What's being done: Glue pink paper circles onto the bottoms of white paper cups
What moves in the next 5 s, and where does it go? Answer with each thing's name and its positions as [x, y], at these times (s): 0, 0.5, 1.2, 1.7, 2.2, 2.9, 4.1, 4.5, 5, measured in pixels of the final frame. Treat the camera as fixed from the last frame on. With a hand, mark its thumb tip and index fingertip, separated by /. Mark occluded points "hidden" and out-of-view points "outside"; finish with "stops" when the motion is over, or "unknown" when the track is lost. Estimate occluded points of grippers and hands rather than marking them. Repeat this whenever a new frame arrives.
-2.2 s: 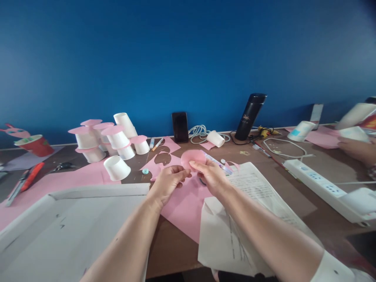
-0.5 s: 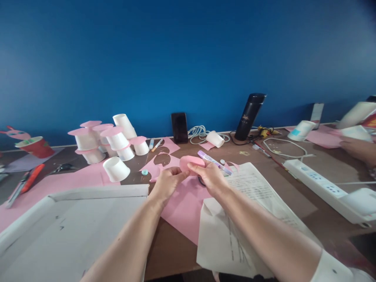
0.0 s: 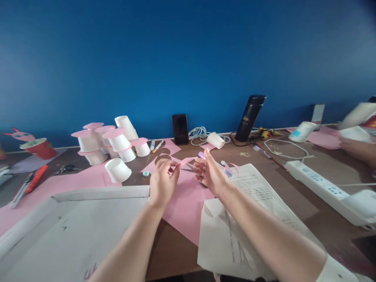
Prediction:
pink paper circle: [188, 161] [186, 164] [177, 160] hidden hidden [173, 162] [173, 168] stops
white paper cup: [118, 171] [118, 171] [118, 171] [112, 168] [119, 146] [186, 183] stops
purple and white glue stick: [221, 168] [221, 168] [221, 168] [221, 168] [221, 168] [221, 168] [210, 159] [206, 160] [202, 163]
purple glue stick cap: [201, 155] [201, 155] [201, 155] [201, 155] [201, 155] [201, 155] [199, 149] [188, 154] [180, 166]
left hand: [179, 165]/[177, 168] [171, 163]/[172, 154] [174, 158]/[174, 165] unknown
right hand: [203, 151]/[197, 160] [195, 165]/[192, 159] [175, 154]/[172, 147] [92, 181]/[117, 154] [109, 151]/[124, 129] [182, 191]/[184, 169] [208, 159]/[209, 159] [206, 163]/[205, 160] [203, 170]/[201, 156]

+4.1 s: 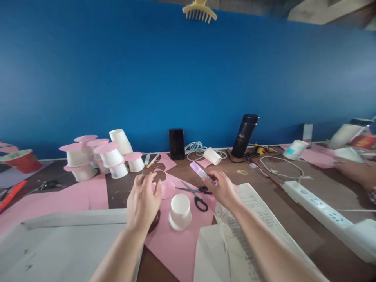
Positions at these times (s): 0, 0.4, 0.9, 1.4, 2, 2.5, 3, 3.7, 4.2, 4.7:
purple and white glue stick: [207, 179] [202, 183] [198, 187] [202, 191] [217, 178] [210, 184] [204, 189] stops
purple glue stick cap: [195, 167] [183, 175] [173, 191] [173, 194] [153, 189] [149, 199] [139, 192] stops
left hand: [157, 182]/[155, 174] [166, 180]/[167, 169] [181, 192]/[183, 184] [173, 186]/[175, 185] [155, 190]/[157, 186] [153, 196]/[151, 193] [190, 225]/[188, 197] [190, 221]/[190, 200] [189, 222]/[191, 200] [191, 223]/[186, 194]
right hand: [205, 178]/[206, 178] [202, 186]/[201, 181] [199, 196]/[197, 178] [198, 192]/[196, 184] [209, 179]/[210, 191] [201, 186]/[201, 196] [194, 196]/[198, 203] [194, 194]/[197, 198] stops

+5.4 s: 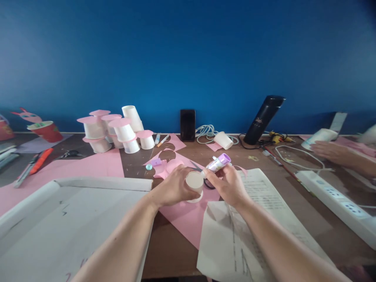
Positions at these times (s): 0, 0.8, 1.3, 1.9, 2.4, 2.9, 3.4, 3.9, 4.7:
left hand: [199, 194]/[202, 177] [199, 195]/[196, 173] [198, 194]/[194, 175] [199, 198]/[195, 174] [197, 196]/[194, 173] [196, 195]/[195, 175] [195, 195]/[194, 178] [198, 197]/[193, 178] [199, 201]/[192, 174]

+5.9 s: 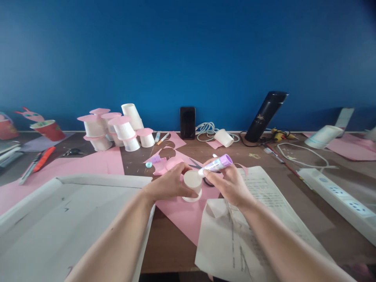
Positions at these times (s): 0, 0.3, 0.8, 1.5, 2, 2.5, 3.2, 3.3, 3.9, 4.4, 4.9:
left hand: [197, 195]/[192, 173] [194, 193]/[195, 169] [195, 193]/[195, 169] [205, 201]/[195, 171] [196, 195]/[199, 171] [203, 197]/[198, 173] [200, 197]/[197, 173] [198, 195]/[196, 173] [196, 191]/[193, 176] [199, 193]/[194, 167] [194, 188]/[194, 173]
right hand: [206, 171]/[204, 172] [208, 169]/[207, 171] [207, 170]/[206, 172] [209, 165]/[207, 168] [211, 163]/[210, 167] [205, 166]/[205, 168] stops

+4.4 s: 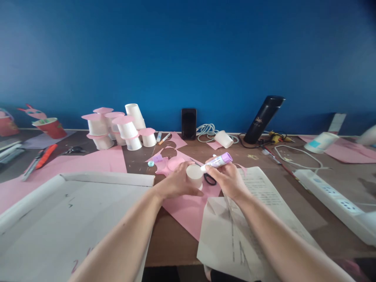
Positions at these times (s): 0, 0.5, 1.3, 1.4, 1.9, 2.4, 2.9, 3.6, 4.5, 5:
purple and white glue stick: [217, 162] [216, 163] [220, 161] [219, 162] [223, 157] [220, 159] [215, 159] [221, 158] [211, 157] [212, 155]
left hand: [200, 190]/[196, 166] [196, 186]/[195, 172] [199, 195]/[196, 169] [200, 196]/[195, 170] [199, 191]/[196, 169] [198, 191]/[198, 173] [197, 194]/[197, 174] [201, 196]/[198, 172] [199, 195]/[199, 175] [199, 195]/[200, 176]
right hand: [207, 166]/[205, 166] [207, 166]/[205, 166] [211, 164]/[208, 167] [210, 164]/[207, 164] [220, 156]/[217, 160] [214, 161]/[212, 159] [208, 161]/[207, 167] [223, 152]/[219, 156] [203, 161]/[207, 165] [204, 159]/[205, 162]

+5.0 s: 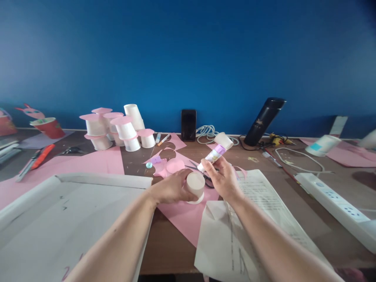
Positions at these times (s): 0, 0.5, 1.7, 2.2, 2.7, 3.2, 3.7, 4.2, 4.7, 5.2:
purple and white glue stick: [211, 157] [208, 157] [206, 163] [199, 166] [200, 169] [205, 165] [225, 155] [224, 155] [225, 155] [216, 162]
purple glue stick cap: [156, 159] [156, 159] [156, 159] [156, 159] [156, 159] [156, 159] [156, 159] [158, 158] [178, 156] [191, 164]
left hand: [198, 199]/[199, 179] [197, 198]/[198, 180] [197, 199]/[196, 182] [198, 199]/[197, 184] [198, 200]/[196, 182] [197, 200]/[196, 182] [197, 204]/[197, 177] [159, 155]/[156, 152] [182, 159]/[180, 153] [195, 168]/[194, 160]
right hand: [203, 162]/[204, 165] [199, 163]/[201, 165] [196, 170]/[195, 167] [194, 172]/[194, 173] [194, 177]/[195, 179] [196, 172]/[199, 173] [215, 160]/[213, 159] [217, 155]/[214, 158] [220, 156]/[215, 153] [207, 166]/[208, 156]

